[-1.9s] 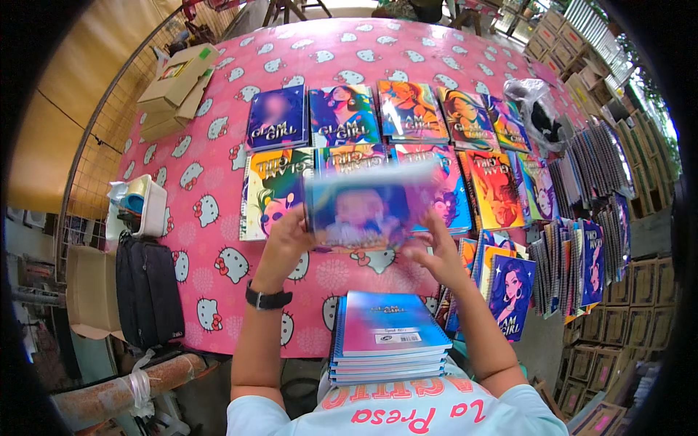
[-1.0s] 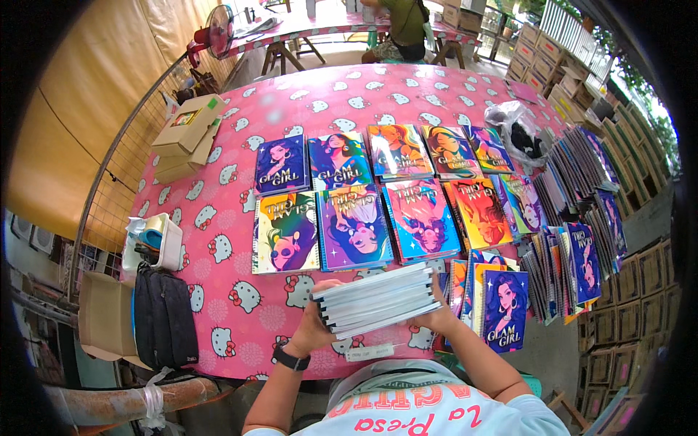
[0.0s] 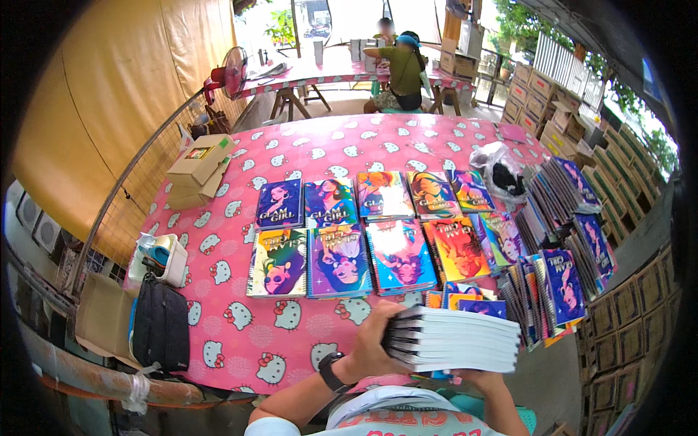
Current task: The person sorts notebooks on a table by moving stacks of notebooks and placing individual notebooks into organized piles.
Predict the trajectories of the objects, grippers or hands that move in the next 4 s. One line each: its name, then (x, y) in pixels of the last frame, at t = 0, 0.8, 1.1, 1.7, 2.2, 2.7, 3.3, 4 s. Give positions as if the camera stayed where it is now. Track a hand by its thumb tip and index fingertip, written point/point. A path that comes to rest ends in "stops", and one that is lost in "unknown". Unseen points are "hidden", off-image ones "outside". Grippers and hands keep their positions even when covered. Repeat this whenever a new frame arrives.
stack of spiral notebooks with blue-pink back: (453, 340) (533, 354) (525, 347) (458, 321) (493, 306) (599, 223) (601, 236) (601, 236)
stack of spiral notebooks with navy front: (469, 300) (469, 300) (469, 300) (469, 300) (469, 300) (469, 300) (469, 300) (446, 345)
left hand: (421, 352)/(406, 312) (501, 310)/(505, 305) (501, 342)/(491, 327) (434, 312)/(427, 309) (472, 299)/(465, 288) (596, 214)/(589, 217) (471, 244)/(445, 228) (437, 332)/(433, 323)
right hand: (446, 371)/(462, 340) (575, 343)/(564, 322) (561, 339)/(566, 303) (491, 324)/(496, 301) (526, 331)/(522, 303) (627, 237)/(623, 229) (594, 346)/(579, 336) (469, 323)/(471, 317)

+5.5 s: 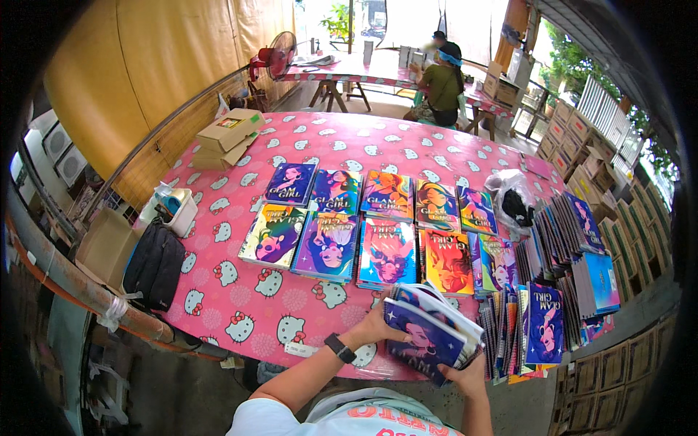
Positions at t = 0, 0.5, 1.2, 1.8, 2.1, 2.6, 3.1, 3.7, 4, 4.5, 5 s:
stack of spiral notebooks with navy front: (430, 332) (428, 310) (419, 325) (527, 355) (601, 218) (591, 206) (585, 207) stops
green notebook with purple-haired girl: (497, 263) (497, 263) (497, 263) (497, 263) (497, 263) (497, 263) (497, 263) (487, 257) (433, 259) hidden hidden
teal notebook with pink-faced girl: (477, 209) (477, 209) (477, 209) (477, 209) (477, 209) (477, 209) (477, 209) (477, 209) (480, 207) (400, 255) (349, 269)
red-orange Glam Girl notebook: (446, 262) (446, 262) (446, 262) (446, 262) (446, 262) (446, 262) (446, 262) (446, 262) (446, 262) (446, 262) (371, 307)
left hand: (410, 341)/(402, 288) (417, 323)/(403, 281) (404, 351)/(405, 319) (510, 338)/(526, 336) (480, 290)/(455, 218) (408, 300)/(368, 242) outside/(381, 416) (439, 242)/(441, 255) (419, 263)/(421, 256) (390, 244)/(389, 241) (350, 291)/(352, 289)
right hand: (438, 367)/(460, 330) (437, 328)/(465, 297) (419, 356)/(455, 328) (562, 348)/(536, 331) (624, 235)/(613, 227) (606, 204)/(605, 221) (505, 234)/(509, 228) (472, 245)/(474, 249) (465, 211)/(479, 208) (424, 258)/(428, 237) (381, 315)/(380, 309)

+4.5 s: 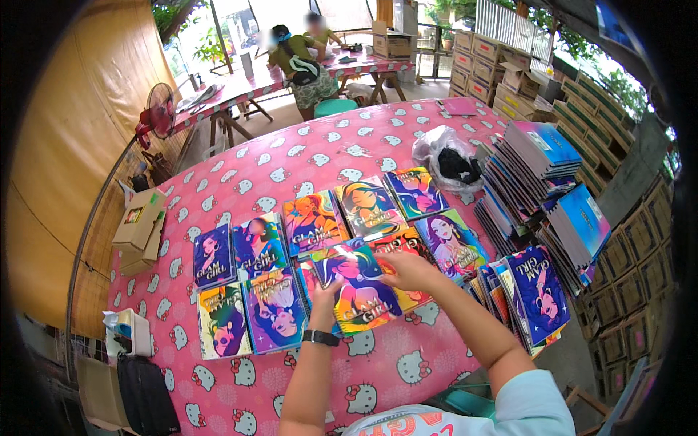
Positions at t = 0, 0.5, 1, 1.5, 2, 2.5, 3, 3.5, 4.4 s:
purple notebook with girl in white: (277, 311) (277, 311) (277, 311) (277, 311) (277, 311) (276, 309) (246, 341) (277, 412) hidden
teal notebook with pink-faced girl: (354, 286) (313, 322) (291, 367) hidden hidden hidden hidden hidden hidden
red-orange Glam Girl notebook: (404, 256) (352, 354) (324, 404) hidden hidden hidden hidden hidden hidden
orange notebook with headband girl: (370, 207) (370, 207) (361, 206) (314, 408) hidden hidden hidden hidden hidden
cyan notebook with pink girl: (341, 286) (341, 286) (341, 286) (348, 287) (297, 406) hidden hidden hidden hidden
orange notebook with ponytail girl: (314, 222) (314, 222) (314, 222) (314, 222) (323, 213) (291, 393) (277, 400) hidden hidden
blue-teal Glam Girl notebook: (260, 244) (260, 244) (260, 244) (260, 244) (260, 244) (260, 244) (260, 244) (258, 244) (270, 421)
cream notebook with sunglasses girl: (224, 322) (224, 322) (224, 322) (224, 322) (224, 322) (224, 322) (224, 322) (224, 322) (211, 347)
left hand: (340, 279)/(337, 273) (322, 347)/(323, 341) (301, 402)/(294, 393) (289, 396)/(284, 386) (267, 404)/(262, 394) (254, 406)/(252, 397) (256, 416)/(252, 401) (259, 421)/(251, 408) (246, 422)/(255, 418)
right hand: (381, 280)/(376, 254) (363, 366)/(360, 357) (367, 218)/(369, 216) (354, 337)/(345, 328) (330, 239)/(325, 224) (289, 346)/(280, 328) (286, 374)/(268, 364) (272, 269)/(263, 251) (243, 375)/(226, 365)

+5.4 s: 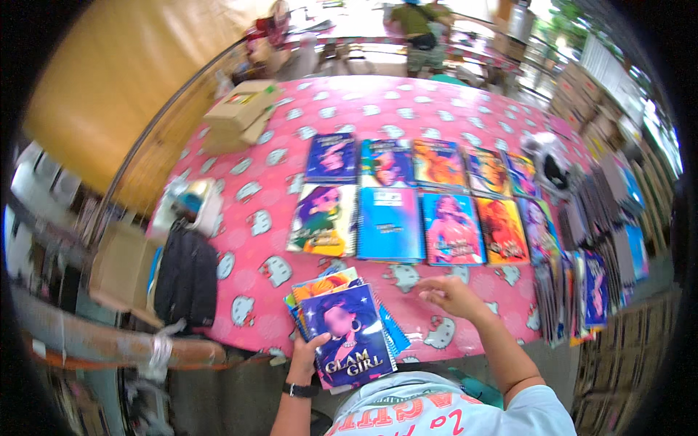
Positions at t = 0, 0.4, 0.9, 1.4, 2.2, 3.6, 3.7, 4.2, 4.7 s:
navy Glam Girl notebook: (347, 336) (410, 332) (361, 305) hidden hidden hidden hidden hidden hidden
green notebook with purple-haired girl: (539, 227) (548, 228) (439, 305) (409, 320) hidden hidden hidden hidden hidden
teal notebook with pink-faced girl: (522, 174) (522, 174) (522, 174) (519, 171) (377, 321) hidden hidden hidden hidden
red-orange Glam Girl notebook: (502, 230) (502, 230) (502, 230) (502, 230) (434, 304) hidden hidden hidden hidden
orange notebook with headband girl: (487, 171) (487, 171) (487, 171) (487, 171) (487, 171) (389, 324) (385, 325) (419, 339) hidden
cyan notebook with pink girl: (453, 229) (453, 229) (453, 229) (453, 229) (453, 229) (456, 224) (446, 225) (418, 304) hidden
orange notebook with ponytail girl: (438, 163) (438, 163) (438, 163) (438, 163) (438, 163) (438, 163) (438, 163) (437, 159) (388, 316)
left hand: (330, 336)/(321, 320) (403, 326)/(399, 310) (399, 320)/(391, 309) (385, 335)/(384, 326) (366, 326)/(363, 319) (370, 321)/(359, 314) (361, 321)/(352, 318) (395, 328)/(343, 311) (372, 330)/(343, 313)
right hand: (423, 297)/(419, 285) (532, 247)/(538, 237) (471, 283)/(467, 271) (522, 185)/(520, 182) (460, 309)/(455, 284) (461, 259)/(456, 242) (455, 277)/(446, 263) (441, 177)/(435, 164) (429, 267)/(418, 249)

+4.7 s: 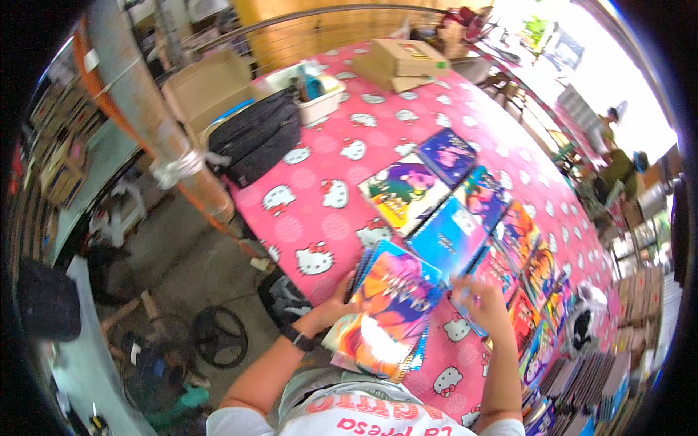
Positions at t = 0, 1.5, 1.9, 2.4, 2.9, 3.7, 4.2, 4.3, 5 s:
orange notebook with ponytail girl: (390, 308) (361, 377) (370, 371) hidden hidden hidden hidden hidden hidden
blue-pink gradient notebook: (447, 238) (400, 328) (387, 310) (373, 283) (376, 276) (374, 275) (371, 280) (377, 279) (379, 281)
blue-teal Glam Girl notebook: (483, 196) (484, 196) (506, 222) (387, 334) (385, 337) (376, 335) (371, 340) (377, 340) hidden
cream notebook with sunglasses girl: (404, 193) (404, 193) (404, 193) (404, 193) (404, 193) (404, 193) (406, 191) (403, 200) (380, 339)
left hand: (368, 307)/(357, 274) (369, 332)/(343, 288) (358, 319)/(351, 287) (350, 334)/(345, 296) (348, 336)/(357, 314) (345, 340)/(350, 311) (340, 344)/(350, 312) (343, 342)/(351, 312) (354, 329)/(348, 301)
right hand: (455, 303)/(459, 283) (475, 218)/(486, 204) (509, 250)/(510, 243) (468, 212)/(477, 209) (486, 218)/(497, 207) (496, 207)/(497, 207) (387, 227)/(396, 200) (407, 216)/(407, 199) (463, 175)/(463, 173)

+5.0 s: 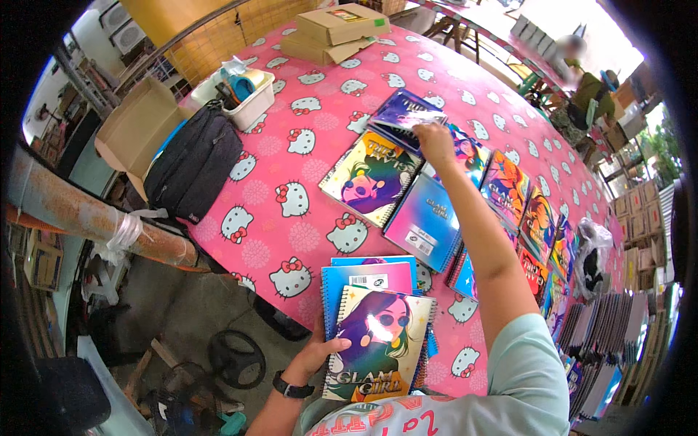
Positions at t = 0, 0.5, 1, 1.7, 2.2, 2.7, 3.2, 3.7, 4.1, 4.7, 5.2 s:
cream notebook with sunglasses girl: (377, 346) (368, 337) (355, 377) hidden hidden hidden hidden hidden hidden hidden hidden
navy Glam Girl notebook: (410, 118) (397, 148) (382, 316) (370, 315) (333, 291) hidden hidden hidden hidden hidden hidden
green notebook with purple-haired girl: (552, 308) (552, 308) (552, 308) (551, 304) (398, 349) (397, 335) hidden hidden hidden hidden hidden
teal notebook with pink-faced girl: (561, 246) (561, 246) (561, 246) (561, 246) (561, 246) (563, 240) (392, 326) (390, 325) (393, 320) hidden hidden
red-orange Glam Girl notebook: (531, 269) (531, 269) (531, 269) (531, 269) (531, 269) (531, 269) (525, 287) (479, 293) (520, 280) (379, 333) (355, 374)
red-orange Glam Girl notebook: hidden hidden hidden hidden hidden hidden hidden (516, 278) (535, 297) (535, 297) (498, 282)
orange notebook with headband girl: (538, 223) (538, 223) (538, 223) (538, 223) (538, 223) (538, 223) (538, 223) (538, 223) (538, 223) (542, 220) (416, 306)
left hand: (348, 342)/(335, 309) (335, 332)/(330, 308) (322, 312)/(339, 310) (341, 319)/(348, 307) (359, 323)/(327, 270) (355, 323)/(322, 274) (373, 320)/(359, 269) (364, 311)/(353, 273) (351, 300)/(348, 268) (363, 318)/(333, 262) (357, 304)/(339, 262)
right hand: (421, 133)/(420, 131) (391, 182)/(405, 153) (413, 341)/(417, 306) (537, 305)/(542, 306) (479, 293)/(477, 275) (560, 250)/(559, 249) (512, 310)/(521, 295) (461, 326)/(491, 295) (528, 310)/(529, 297) (521, 233)/(528, 224) (485, 284)/(505, 267)

